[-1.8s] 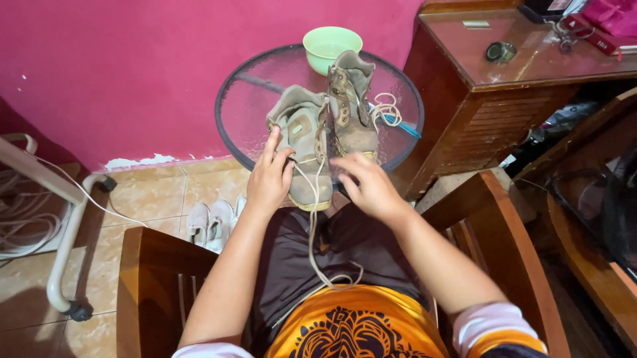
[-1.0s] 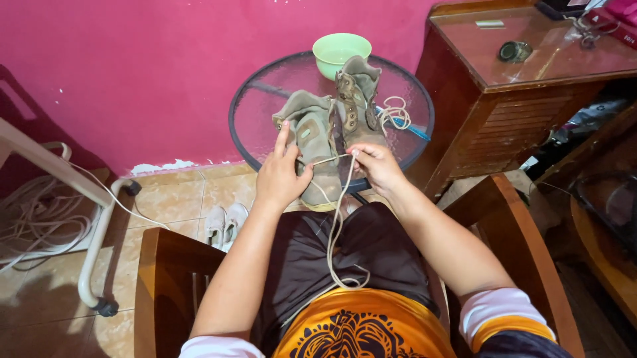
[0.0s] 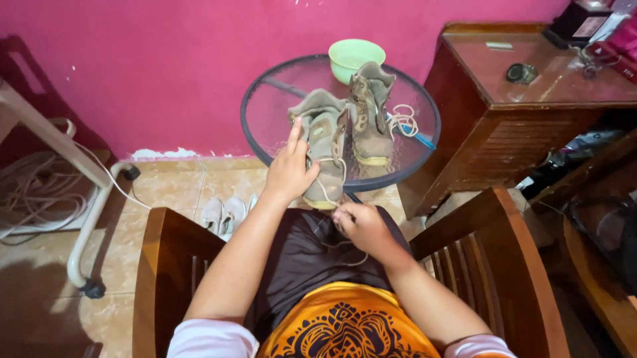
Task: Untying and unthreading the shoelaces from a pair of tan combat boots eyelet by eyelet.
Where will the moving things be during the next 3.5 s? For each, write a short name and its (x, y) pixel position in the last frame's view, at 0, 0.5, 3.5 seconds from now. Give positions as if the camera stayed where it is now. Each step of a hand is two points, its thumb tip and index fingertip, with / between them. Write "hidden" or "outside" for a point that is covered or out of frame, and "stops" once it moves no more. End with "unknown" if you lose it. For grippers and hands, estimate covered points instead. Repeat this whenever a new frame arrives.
beige shoelace: (334, 204) (284, 235) hidden
left hand: (317, 166)/(308, 153) (316, 175)/(308, 153) (526, 284)/(527, 279)
right hand: (335, 218)/(335, 221) (278, 299)/(271, 296) unknown

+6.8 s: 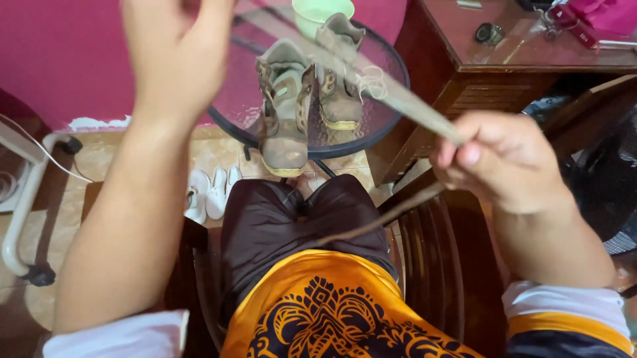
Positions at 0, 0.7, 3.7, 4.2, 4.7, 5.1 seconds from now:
beige shoelace: (408, 104) (373, 201) (384, 207) (379, 203) (363, 215) (344, 207)
left hand: outside/(237, 6) (389, 214)/(395, 181) (370, 226)/(364, 230) (377, 224)/(372, 226) (370, 228)/(363, 229) (358, 226)/(353, 227)
right hand: (458, 157)/(439, 165) (392, 201)/(379, 207) unknown

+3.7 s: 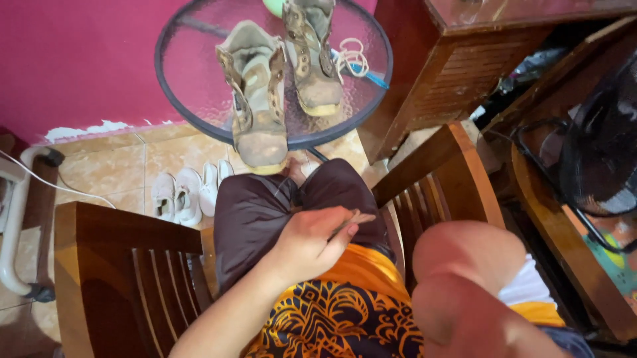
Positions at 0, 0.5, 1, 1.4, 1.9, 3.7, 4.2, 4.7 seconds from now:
beige shoelace: (356, 219) (351, 220) (352, 222) (331, 215) (308, 206) (339, 62) (338, 72) (338, 72)
left hand: (354, 226)/(349, 230) (360, 225)/(356, 226) (354, 228)/(347, 228) (342, 225)/(338, 227) (283, 171)/(294, 161) unknown

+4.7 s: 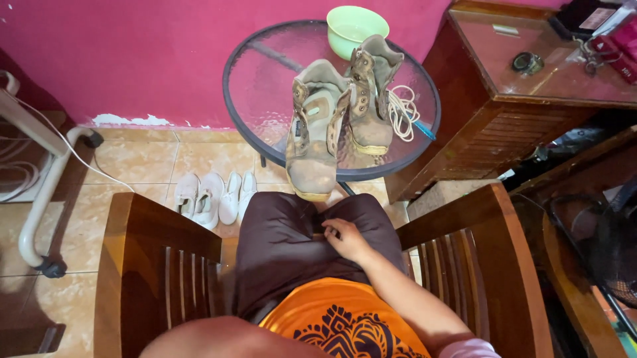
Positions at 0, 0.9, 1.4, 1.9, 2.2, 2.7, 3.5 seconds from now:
tan combat boot: (317, 131) (317, 131) (317, 131) (316, 132) (317, 132) (315, 130) (286, 91)
left hand: outside (296, 184)/(288, 183) (297, 192)/(298, 173) (307, 202)/(306, 185) (308, 201)/(306, 185) (306, 198)/(306, 182) (281, 186)/(282, 143)
right hand: (328, 233)/(322, 224) (322, 240)/(319, 234) (322, 238)/(319, 233) (323, 236)/(319, 232) (326, 227)/(320, 222) (321, 195)/(330, 170) (299, 148)/(298, 126)

